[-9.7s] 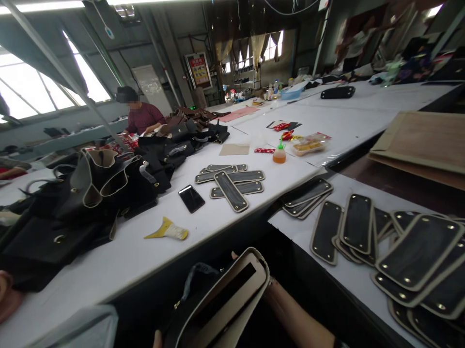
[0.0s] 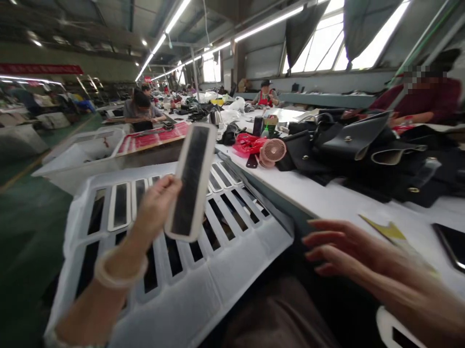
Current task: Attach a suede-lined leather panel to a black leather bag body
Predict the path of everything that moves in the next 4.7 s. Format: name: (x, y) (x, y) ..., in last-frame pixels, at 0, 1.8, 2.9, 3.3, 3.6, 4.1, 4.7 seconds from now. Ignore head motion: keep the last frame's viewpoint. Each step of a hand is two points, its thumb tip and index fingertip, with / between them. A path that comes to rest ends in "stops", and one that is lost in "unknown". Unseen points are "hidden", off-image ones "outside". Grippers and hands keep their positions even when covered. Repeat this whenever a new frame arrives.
black leather bag body with clasp and handle: (403, 324) outside outside outside outside outside outside
oblong dark panel with cream border: (190, 182) outside outside outside outside outside outside
left hand: (179, 183)/(181, 188) (378, 303)/(383, 308) (371, 300)/(389, 313) (371, 302)/(389, 314) (369, 303)/(380, 311) (367, 301)/(379, 307) (376, 305)/(380, 308)

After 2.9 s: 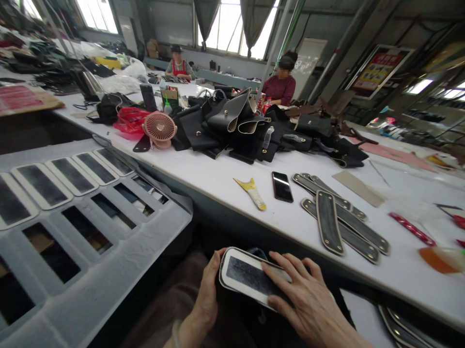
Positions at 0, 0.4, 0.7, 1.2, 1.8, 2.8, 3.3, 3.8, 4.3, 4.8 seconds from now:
black leather bag body with clasp and handle: (251, 309) (252, 312) (248, 309) (244, 312) (242, 316) (243, 316) (267, 325) (269, 286) (275, 280) (276, 280)
oblong dark panel with cream border: (272, 285) (277, 286) (276, 284) (278, 290) (282, 294) (286, 296) (286, 294) (273, 287) stops
left hand: (216, 252)/(231, 252) (217, 253)/(230, 253) (216, 254)/(227, 253) (215, 253)/(227, 251) (218, 254)/(227, 251) (221, 259)/(223, 251) (226, 258)/(223, 244) (269, 282)/(280, 263) (315, 329)/(339, 328) (312, 325)/(325, 324)
right hand: (273, 292)/(261, 267) (259, 281)/(241, 261) (244, 285)/(230, 271) (244, 285)/(227, 273) (247, 286)/(229, 278) (250, 285)/(232, 279) (250, 288)/(234, 278) (337, 299)/(314, 299) (301, 294)/(288, 281) (295, 287)/(285, 277)

